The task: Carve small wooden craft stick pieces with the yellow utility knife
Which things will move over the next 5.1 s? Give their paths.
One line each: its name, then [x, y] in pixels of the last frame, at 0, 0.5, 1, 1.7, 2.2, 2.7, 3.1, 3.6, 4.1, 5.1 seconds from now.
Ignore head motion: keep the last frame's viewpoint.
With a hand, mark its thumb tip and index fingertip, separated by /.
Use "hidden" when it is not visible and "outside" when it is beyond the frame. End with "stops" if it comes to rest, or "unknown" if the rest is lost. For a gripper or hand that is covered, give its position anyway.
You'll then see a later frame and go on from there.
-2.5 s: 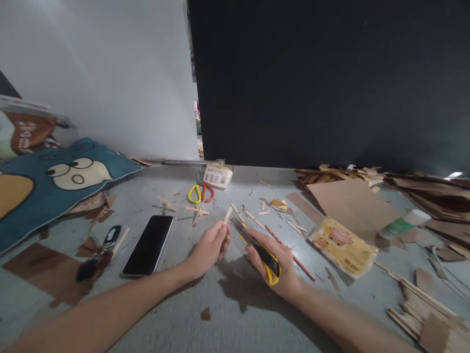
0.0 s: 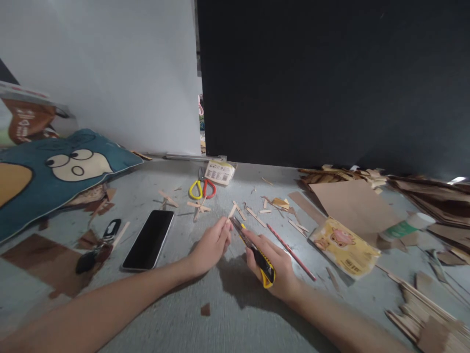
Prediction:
left hand: [233, 222]/[230, 235] [231, 223]/[230, 235] [231, 223]/[231, 233] [231, 224]/[231, 234] [232, 224]/[228, 236] [231, 225]/[227, 237] [230, 226]/[227, 237] [231, 225]/[228, 236] [231, 218]/[227, 237] [227, 222]/[234, 220]

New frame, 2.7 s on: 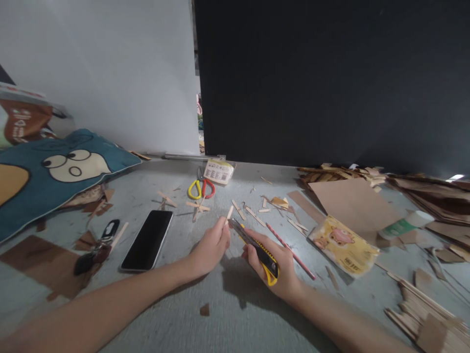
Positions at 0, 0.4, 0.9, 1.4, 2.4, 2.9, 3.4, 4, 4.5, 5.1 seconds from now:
yellow and black utility knife: [262, 255] [262, 255] [263, 253] [260, 255] [258, 261] [255, 263] [256, 263] [264, 260] [263, 252] [265, 254]
small wooden craft stick: [229, 215] [230, 214] [231, 214] [227, 219] [230, 218] [230, 220] [228, 216] [223, 226] [225, 223] [222, 214]
left hand: [230, 224]/[226, 237] [229, 226]/[226, 237] [231, 225]/[227, 236] [230, 218]/[227, 237] [226, 222]/[234, 219] [227, 222]/[235, 218] [223, 217]/[229, 216] [231, 225]/[230, 226] [230, 217]/[224, 222] [227, 218]/[229, 224]
right hand: [250, 248]/[243, 233] [249, 247]/[242, 233] [250, 245]/[241, 230] [246, 247]/[237, 232] [246, 252]/[236, 236] [244, 255]/[233, 238] [245, 253]/[235, 241] [251, 251]/[250, 233] [251, 243]/[244, 230] [251, 243]/[245, 234]

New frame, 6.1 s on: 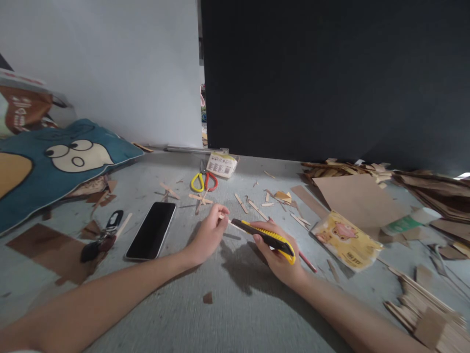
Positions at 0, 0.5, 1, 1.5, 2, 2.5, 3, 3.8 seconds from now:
yellow and black utility knife: [267, 238] [268, 239] [265, 242] [268, 240] [265, 241] [266, 250] [266, 250] [261, 250]
small wooden craft stick: [229, 222] [231, 225] [230, 237] [234, 221] [233, 216] [233, 213] [233, 214] [235, 210]
left hand: [228, 215]/[227, 216] [229, 218]/[227, 215] [231, 216]/[231, 217] [234, 234]/[241, 214] [235, 227]/[238, 221] [237, 219]/[236, 218] [239, 223]/[237, 221] [237, 222]/[234, 229]

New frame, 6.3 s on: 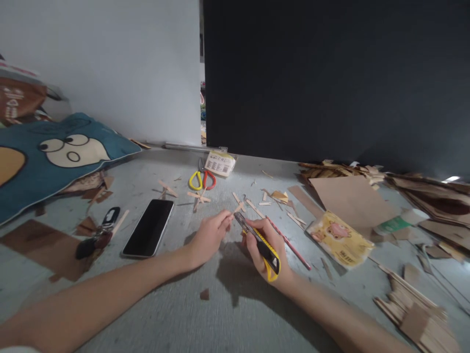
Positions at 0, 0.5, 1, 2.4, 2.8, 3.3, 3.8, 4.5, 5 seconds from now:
yellow and black utility knife: [262, 248] [256, 250] [261, 255] [271, 235] [283, 217] [277, 216] [273, 219] [267, 218] [264, 218]
small wooden craft stick: [237, 209] [235, 209] [232, 206] [234, 212] [240, 232] [236, 227] stops
left hand: [232, 217]/[228, 230] [231, 216]/[228, 230] [235, 211]/[232, 223] [236, 217]/[236, 209] [239, 235]/[242, 233] [230, 227]/[232, 224] [234, 239]/[249, 228] [239, 242]/[246, 223] [238, 242]/[243, 222]
right hand: [247, 234]/[245, 230] [243, 235]/[243, 231] [249, 245]/[243, 231] [260, 226]/[257, 213] [270, 210]/[263, 207] [263, 209]/[258, 212] [260, 217]/[265, 218] [252, 219]/[252, 223] [248, 219]/[247, 223]

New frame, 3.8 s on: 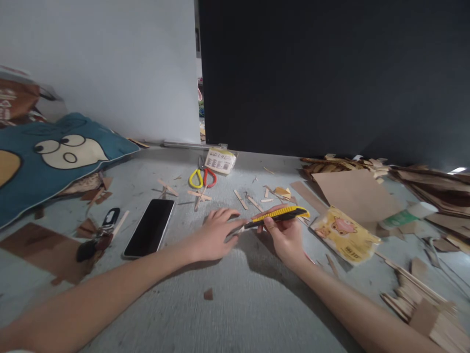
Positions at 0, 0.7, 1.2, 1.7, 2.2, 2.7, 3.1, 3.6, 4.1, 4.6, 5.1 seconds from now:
yellow and black utility knife: [276, 216] [270, 215] [267, 216] [266, 214] [260, 208] [260, 209] [253, 203] [247, 201] [244, 204] [249, 203] [256, 205]
left hand: [236, 237]/[251, 225] [242, 240]/[248, 221] [240, 240]/[245, 220] [240, 240]/[245, 220] [238, 239]/[243, 219] [238, 237]/[242, 222] [239, 239]/[242, 221] [241, 239]/[242, 223] [241, 239]/[243, 215] [241, 242]/[238, 198] [241, 240]/[235, 195]
right hand: [262, 215]/[268, 215] [254, 216]/[254, 221] [250, 217]/[249, 220] [249, 217]/[249, 220] [243, 214]/[243, 219] [243, 208]/[242, 198] [239, 189]/[240, 185] [252, 175]/[243, 185] [237, 185]/[246, 192] [248, 178]/[251, 192] [262, 175]/[262, 199]

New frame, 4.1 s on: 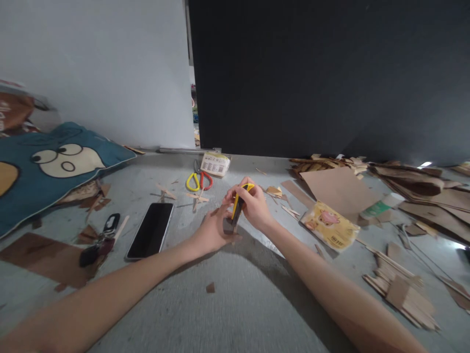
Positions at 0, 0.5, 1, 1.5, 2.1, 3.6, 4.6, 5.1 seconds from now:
yellow and black utility knife: [240, 203] [244, 202] [251, 204] [251, 204] [254, 206] [252, 206] [248, 211] [249, 212]
left hand: [238, 237]/[240, 214] [239, 240]/[234, 199] [239, 238]/[231, 196] [239, 238]/[234, 198] [241, 238]/[231, 197] [241, 238]/[231, 199] [242, 241]/[234, 205] [243, 239]/[236, 214]
right hand: [233, 186]/[242, 192] [242, 179]/[245, 192] [255, 176]/[256, 198] [255, 175]/[259, 195] [259, 182]/[266, 197] [256, 178]/[260, 200] [246, 187]/[251, 210] [253, 184]/[253, 209]

